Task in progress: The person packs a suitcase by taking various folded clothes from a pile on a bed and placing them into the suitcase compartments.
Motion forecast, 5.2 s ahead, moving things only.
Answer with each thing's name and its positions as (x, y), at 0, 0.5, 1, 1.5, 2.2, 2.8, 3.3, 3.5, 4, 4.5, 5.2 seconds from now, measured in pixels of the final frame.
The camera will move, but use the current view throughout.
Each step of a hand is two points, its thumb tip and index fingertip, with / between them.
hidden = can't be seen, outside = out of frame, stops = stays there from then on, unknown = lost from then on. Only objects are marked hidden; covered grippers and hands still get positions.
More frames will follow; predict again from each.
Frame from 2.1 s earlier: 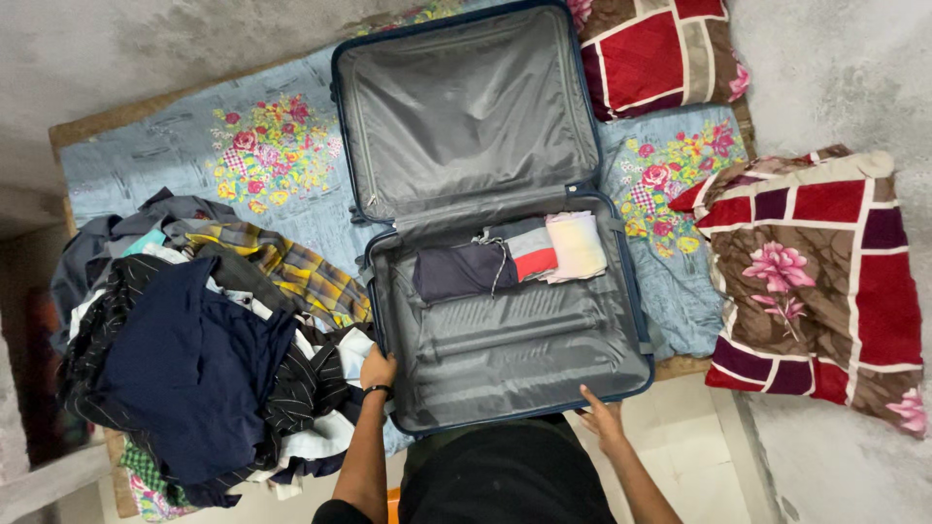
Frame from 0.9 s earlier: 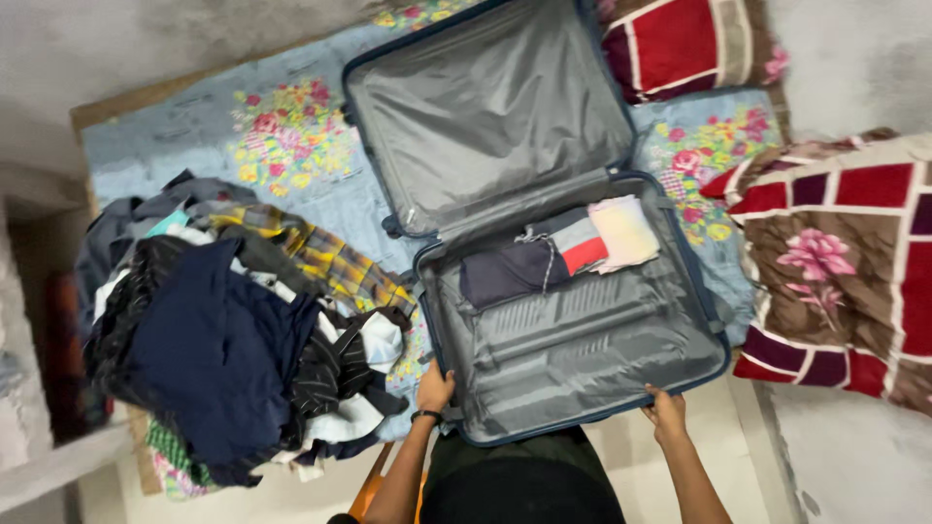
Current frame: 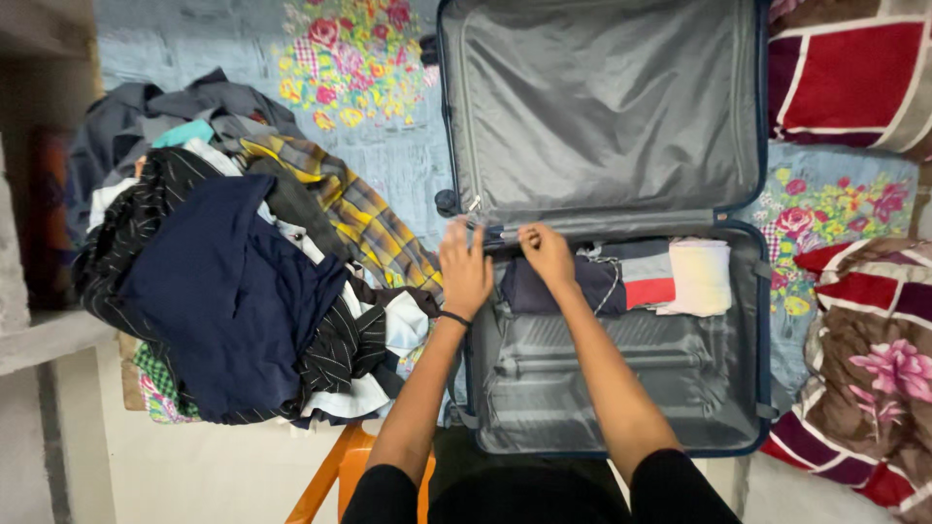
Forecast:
dark purple drawstring shorts: (561, 287) (564, 289) (576, 331) (555, 387) (593, 457) (589, 484) (651, 426) (676, 406) (661, 431) outside (237, 335)
left hand: (486, 260)/(475, 229) (540, 310)/(507, 289) (532, 319)/(519, 329) (589, 390)/(601, 372) (567, 460)/(589, 424) outside/(664, 479) (601, 397)/(583, 370) (586, 384)/(570, 353) (537, 504)/(510, 451) outside (180, 359)/(127, 360)
right hand: (522, 237)/(522, 231) (588, 315)/(625, 301) (621, 334)/(636, 330) (661, 362)/(647, 355) (656, 447)/(658, 427) (651, 491)/(660, 429) (758, 469)/(764, 459) (842, 459)/(856, 456) (823, 388)/(825, 372) outside (259, 294)/(253, 247)

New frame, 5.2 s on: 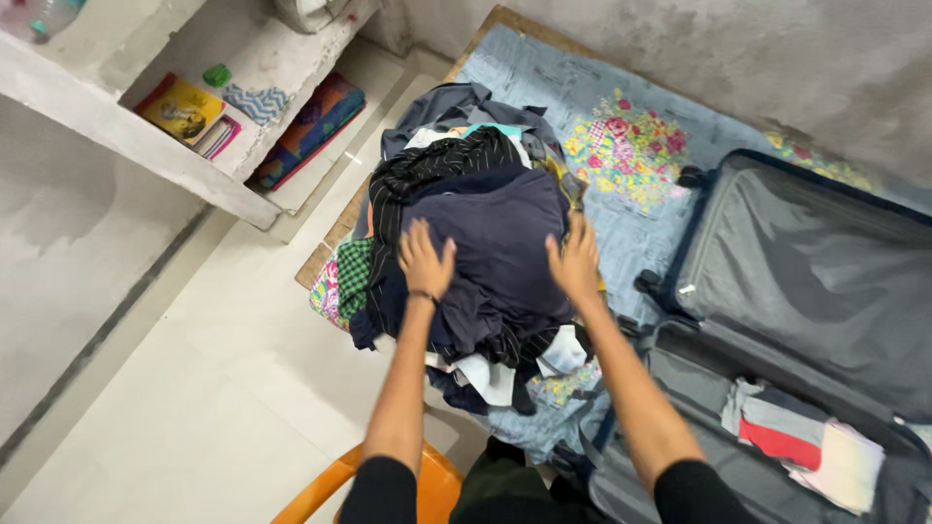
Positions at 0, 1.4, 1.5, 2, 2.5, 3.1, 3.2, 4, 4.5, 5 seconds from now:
dark purple drawstring shorts: (489, 255) (514, 258) stops
grey T-shirt with red and navy stripes: (776, 424) (776, 424) (776, 424) (776, 424) (776, 424) (776, 424) (776, 424) (795, 469) outside (765, 508)
left hand: (452, 241)/(422, 217) (529, 373)/(516, 338) (557, 404)/(554, 366) (644, 470)/(668, 438) (674, 506)/(675, 469) outside/(671, 499) outside/(675, 501) outside/(679, 513) (757, 516)/(759, 507) (776, 522)/(784, 518)
right hand: (550, 239)/(576, 210) (666, 434)/(681, 420) (682, 455)/(696, 445) (753, 515)/(767, 512) (769, 498)/(786, 475) (768, 490)/(773, 473) (769, 493)/(771, 472) (797, 498)/(794, 499) outside outside

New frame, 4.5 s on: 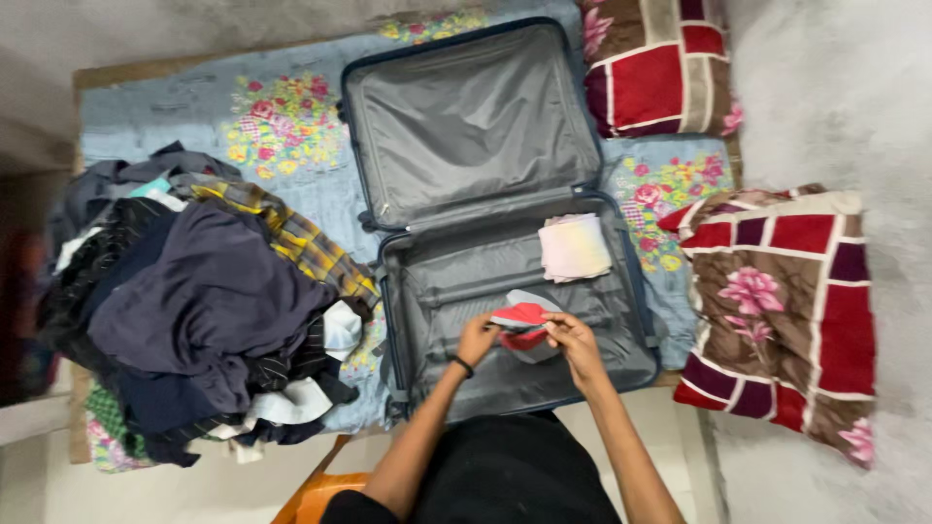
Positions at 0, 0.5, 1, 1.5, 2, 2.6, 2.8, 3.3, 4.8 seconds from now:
grey T-shirt with red and navy stripes: (524, 322) (464, 327) (459, 346) (484, 351) (456, 340) (486, 321) (494, 299) (587, 338) (496, 308)
left hand: (509, 322)/(512, 313) (470, 332)/(478, 323) (456, 344)/(460, 318) (427, 327)/(434, 316) (436, 295)/(455, 293) (460, 299)/(405, 257) (472, 303)/(444, 252) (490, 297)/(490, 269) (456, 278)/(454, 277)
right hand: (549, 327)/(543, 319) (499, 341)/(501, 323) (492, 341)/(488, 338) (576, 326)/(571, 313) (481, 372)/(490, 321) (504, 297)/(488, 284) (511, 268)/(491, 253) (678, 307)/(645, 282) (538, 284)/(534, 267)

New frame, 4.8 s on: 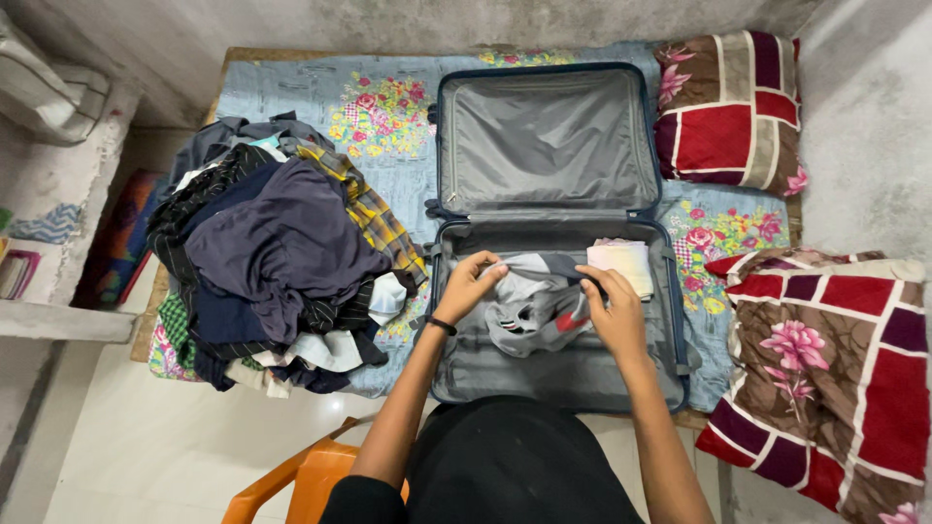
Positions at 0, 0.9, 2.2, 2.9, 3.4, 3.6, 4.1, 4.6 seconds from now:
grey T-shirt with red and navy stripes: (536, 301) (608, 313) (526, 302) (533, 273) (524, 281) (499, 274) (362, 319) (204, 247)
left hand: (504, 268)/(502, 269) (540, 320)/(541, 303) (538, 303)/(536, 285) (457, 250)/(457, 247) (428, 251)/(449, 255) (388, 256)/(409, 243) (207, 311)/(243, 311) (52, 262)/(65, 235)
right hand: (581, 283)/(581, 267) (646, 277)/(626, 267) (557, 300)/(558, 284) (603, 260)/(597, 241) (614, 260)/(612, 234) (592, 252)/(599, 236) (500, 229)/(505, 205) (274, 123)/(272, 118)

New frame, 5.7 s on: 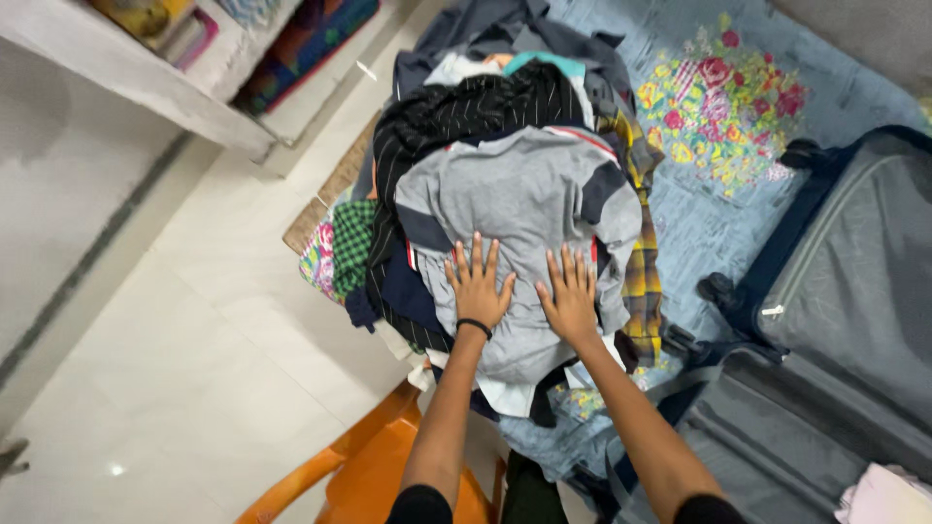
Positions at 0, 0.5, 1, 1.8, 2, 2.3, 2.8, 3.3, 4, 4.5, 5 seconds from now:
grey T-shirt with red and navy stripes: (517, 233) (531, 273) stops
pastel pink tie-dye T-shirt: (888, 498) (888, 498) (888, 498) (888, 498) outside outside outside outside outside outside outside
left hand: (513, 276)/(495, 241) (544, 374)/(533, 335) outside outside outside outside outside outside outside (754, 479)/(771, 486) outside
right hand: (538, 286)/(551, 253) (622, 436)/(619, 419) outside outside outside outside outside outside outside outside outside

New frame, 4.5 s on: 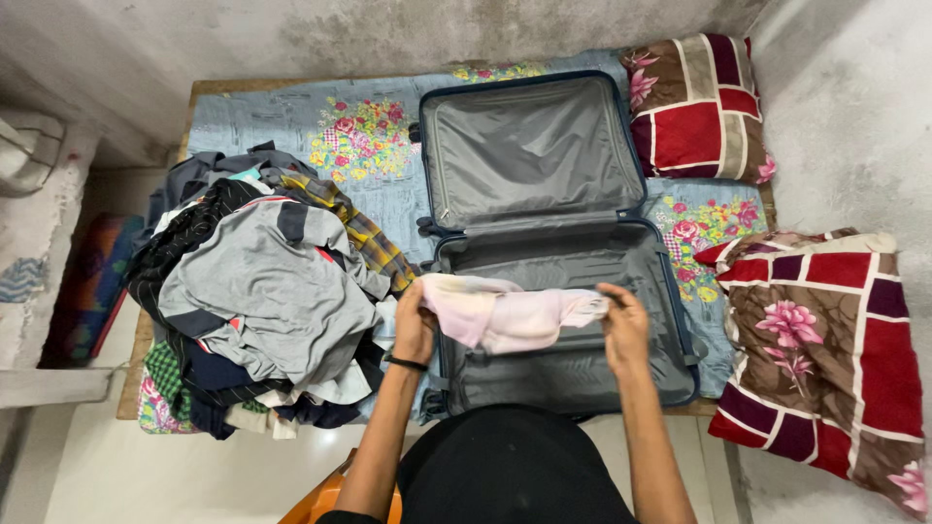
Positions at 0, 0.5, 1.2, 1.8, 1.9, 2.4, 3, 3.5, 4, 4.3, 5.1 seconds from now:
pastel pink tie-dye T-shirt: (510, 314) (521, 298) (505, 314) (567, 303) (576, 304) (654, 321) (671, 317) (518, 261) (262, 294) (299, 313) (280, 315)
left hand: (417, 284)/(433, 282) (450, 288)/(464, 288) (464, 301)/(483, 297) (413, 315)/(402, 292) (404, 304)/(396, 287) (395, 275)/(409, 280) (374, 289)/(389, 268) (162, 408)/(148, 352) (8, 400)/(19, 373) (215, 345)/(183, 343) (326, 379)/(304, 357)
right hand: (605, 300)/(602, 287) (600, 304)/(592, 292) (551, 320)/(546, 310) (726, 305)/(711, 280) (753, 314)/(735, 286) (905, 350)/(862, 327) (914, 344)/(884, 302) (787, 202)/(754, 187) (393, 99)/(371, 82) (330, 220)/(332, 200) (401, 360)/(377, 341)

